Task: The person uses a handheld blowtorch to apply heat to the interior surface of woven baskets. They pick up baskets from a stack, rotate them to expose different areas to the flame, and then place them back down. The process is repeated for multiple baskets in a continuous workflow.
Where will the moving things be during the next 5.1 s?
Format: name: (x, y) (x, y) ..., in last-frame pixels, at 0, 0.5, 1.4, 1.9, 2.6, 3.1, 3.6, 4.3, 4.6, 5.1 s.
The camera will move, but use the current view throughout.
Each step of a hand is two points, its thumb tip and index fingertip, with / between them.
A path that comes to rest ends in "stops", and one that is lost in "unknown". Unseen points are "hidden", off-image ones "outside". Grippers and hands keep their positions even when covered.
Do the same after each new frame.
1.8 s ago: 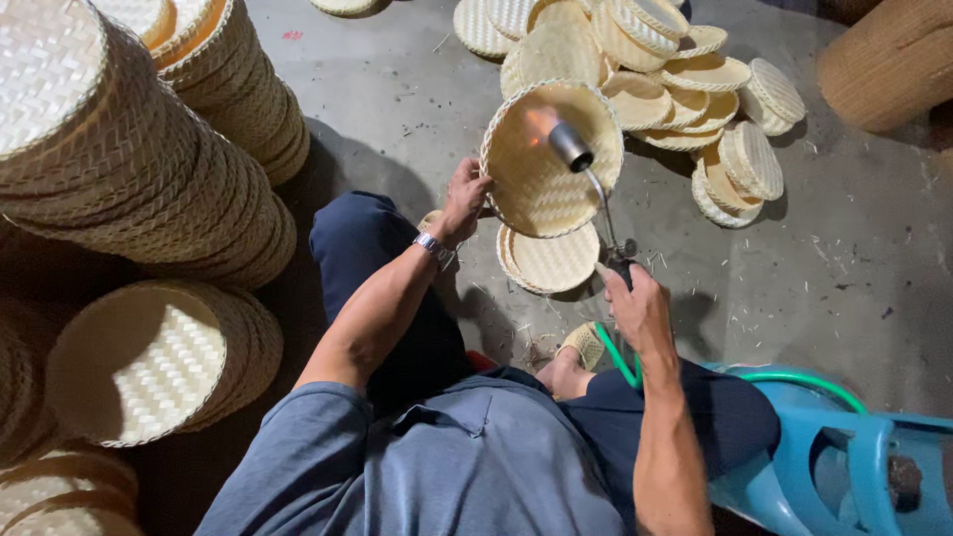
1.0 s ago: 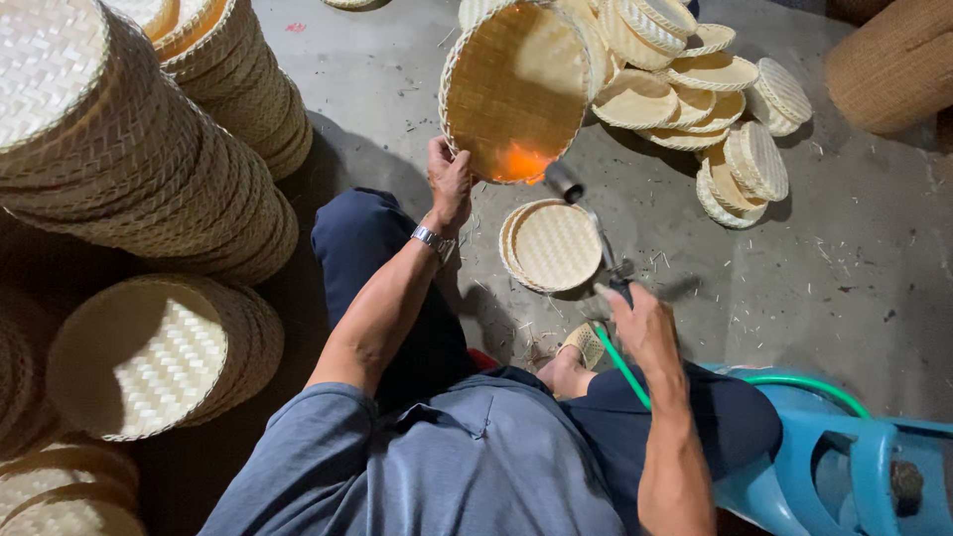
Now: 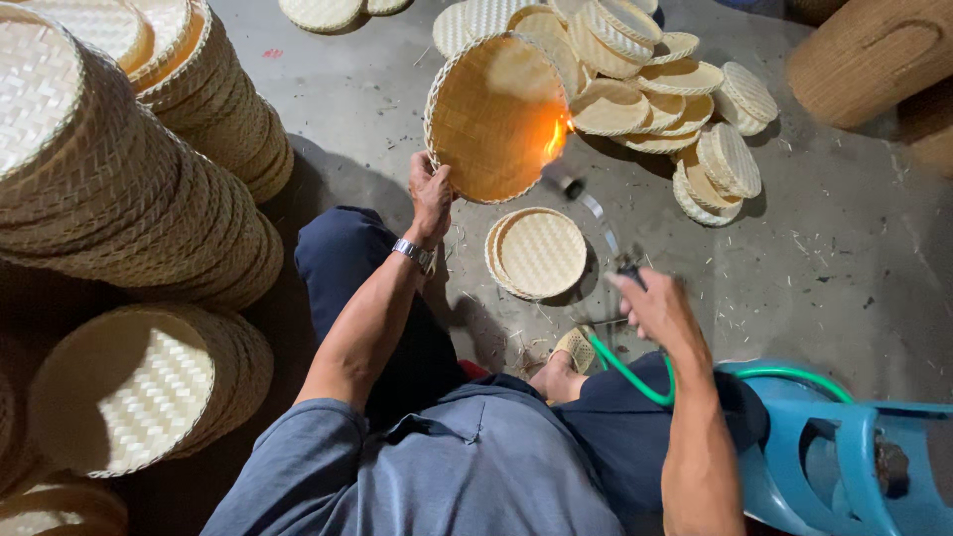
handheld gas blowtorch: (609, 238) (636, 187) (620, 196) (652, 226) (638, 233) (622, 239) (622, 231) (615, 212) (639, 211) (623, 209)
shallow round woven basket: (497, 118) (507, 136) (515, 143) (526, 117) (512, 159) (500, 179) (508, 171) (514, 144) stops
left hand: (447, 166)/(441, 154) (448, 168)/(448, 154) (455, 127)/(453, 116) (468, 85)/(477, 62) (505, 106)/(527, 77) (498, 141)/(505, 149) (465, 132)/(477, 139) (444, 126)/(462, 123) (440, 128)/(454, 120) (442, 126)/(456, 118)
right hand: (614, 278)/(622, 295) (634, 240)/(638, 261) (624, 249)/(623, 266) (654, 287)/(647, 297) (650, 296)/(643, 310) (625, 284)/(623, 301) (621, 281)/(618, 291) (620, 271)/(617, 287) (632, 262)/(630, 278) (628, 265)/(625, 279)

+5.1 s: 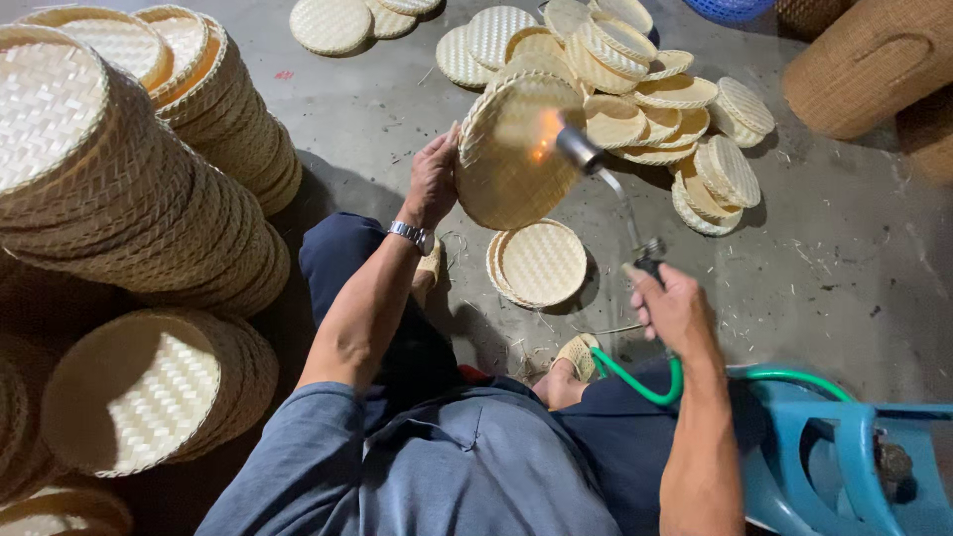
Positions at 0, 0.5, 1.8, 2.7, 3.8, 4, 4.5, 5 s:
handheld gas blowtorch: (628, 217) (627, 239) (602, 260) (631, 219) (631, 240) (594, 260) (605, 228) (605, 230)
shallow round woven basket: (520, 150) (516, 123) (491, 108) (516, 167) (504, 151) (503, 133) (512, 167) (481, 163)
left hand: (451, 138)/(464, 130) (437, 125)/(453, 116) (423, 120)/(432, 103) (478, 149)/(491, 143) (455, 135)/(472, 118) (455, 121)/(468, 102) (471, 141)/(487, 131) (467, 139)/(478, 130)
right hand: (633, 272)/(630, 287) (632, 296)/(631, 311) (613, 311)/(615, 329) (639, 271)/(640, 292) (641, 282)/(644, 303) (622, 306)/(626, 327) (631, 283)/(634, 303) (630, 284)/(634, 306)

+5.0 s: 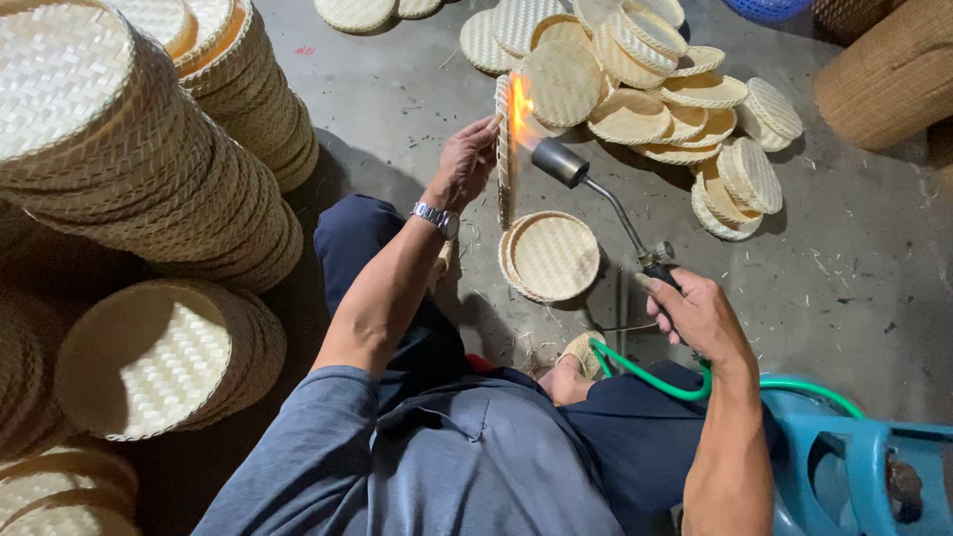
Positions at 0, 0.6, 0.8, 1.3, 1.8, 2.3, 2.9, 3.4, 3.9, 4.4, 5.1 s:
handheld gas blowtorch: (627, 225) (642, 227) (614, 233) (674, 204) (658, 217) (662, 230) (654, 225) (662, 229) (696, 174) (707, 170) (691, 162)
shallow round woven basket: (505, 149) (523, 141) (514, 112) (422, 35) (219, 279) (144, 345) (148, 343) (153, 337) (123, 356) stops
shallow round woven basket: (554, 256) (554, 256) (554, 256) (554, 256) (554, 256) (554, 256) (554, 256) (554, 256) (554, 256) (554, 256) (541, 237)
left hand: (490, 125)/(502, 116) (475, 120)/(490, 106) (473, 100)/(487, 84) (382, 40)/(392, 28) (241, 381)/(232, 360) (206, 395)/(204, 384) (206, 382)/(204, 366) (226, 362)/(196, 348) (414, 184)/(403, 146) (523, 249)/(510, 243) (518, 234)/(513, 239)
right hand: (649, 281)/(651, 304) (653, 269)/(658, 294) (639, 284)/(641, 307) (671, 263)/(671, 276) (650, 251)/(651, 262) (651, 259)/(652, 270) (647, 259)/(648, 268) (644, 255)/(646, 263) (671, 233)/(677, 239) (674, 217)/(673, 229) (662, 208)/(662, 215)

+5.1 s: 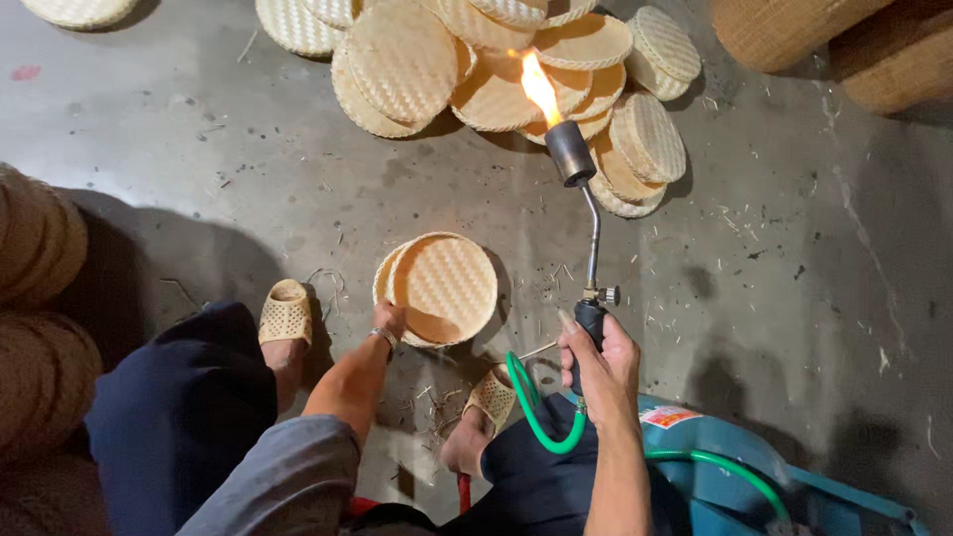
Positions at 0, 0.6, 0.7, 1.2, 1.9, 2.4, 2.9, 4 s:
handheld gas blowtorch: (594, 249) (584, 306) (561, 333) (494, 402) (538, 392) (540, 385) (540, 387) (447, 375)
shallow round woven basket: (442, 289) (394, 178) (369, 149) (305, 183) (331, 204) (352, 225) (363, 257) (386, 256)
left hand: (413, 293)/(407, 301) (357, 233)/(349, 233) (327, 219)/(313, 224) (251, 259)/(238, 258) (264, 275)/(257, 270) (274, 268)/(262, 264) (282, 279)/(271, 268) (306, 306)/(309, 297)
right hand: (566, 323)/(568, 326) (563, 371)/(563, 381) (547, 403)/(547, 410) (500, 475)/(506, 473) (535, 460)/(546, 461) (543, 446)/(555, 458) (539, 440)/(552, 454) (467, 456)/(480, 449)

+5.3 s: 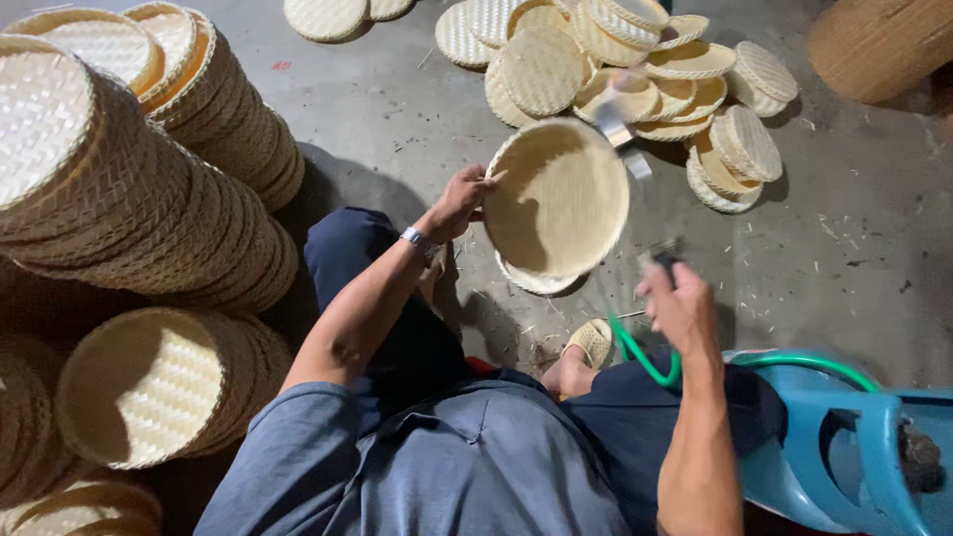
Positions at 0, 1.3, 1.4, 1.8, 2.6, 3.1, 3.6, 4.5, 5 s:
handheld gas blowtorch: (648, 216) (607, 234) (586, 245) (616, 228) (638, 221) (650, 198) (645, 207) (671, 229) (633, 239)
shallow round woven basket: (555, 198) (484, 100) (486, 97) (495, 99) (503, 113) (509, 136) (522, 150) (500, 198) (485, 188)
left hand: (497, 181)/(499, 181) (444, 146)/(438, 137) (445, 145)/(438, 134) (442, 144)/(438, 130) (436, 125)/(435, 117) (445, 128)/(442, 121) (462, 135)/(455, 124) (493, 207)/(497, 184) (483, 169)/(476, 167)
right hand: (643, 264)/(643, 279) (610, 282)/(619, 296) (606, 286)/(617, 303) (629, 268)/(633, 285) (647, 264)/(650, 281) (650, 247)/(655, 269) (638, 260)/(644, 282) (666, 277)/(665, 297) (635, 283)/(638, 304)

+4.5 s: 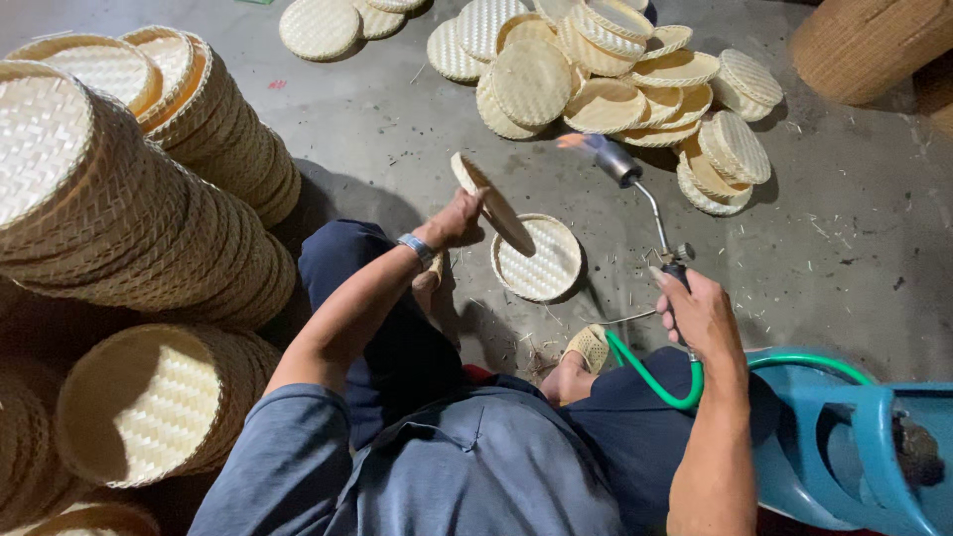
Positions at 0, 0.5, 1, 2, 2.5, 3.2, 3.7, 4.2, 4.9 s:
handheld gas blowtorch: (660, 228) (623, 240) (603, 218) (585, 239) (635, 186) (636, 173) (641, 213) (594, 240) (597, 224)
shallow round woven basket: (493, 204) (478, 194) (498, 175) (475, 126) (491, 136) (494, 131) (475, 98) (459, 95) (471, 105)
left hand: (486, 213)/(489, 190) (475, 175)/(468, 174) (445, 152)/(454, 162) (414, 135)/(426, 131) (419, 140)/(426, 140) (415, 138)/(425, 134) (393, 127)/(407, 109) (382, 130)/(398, 113) (396, 131)/(407, 124)
right hand: (656, 275)/(656, 295) (627, 283)/(631, 303) (610, 267)/(612, 286) (594, 284)/(601, 303) (642, 237)/(647, 260) (645, 228)/(650, 254) (656, 269)/(658, 292) (616, 290)/(623, 311) (609, 276)/(615, 300)

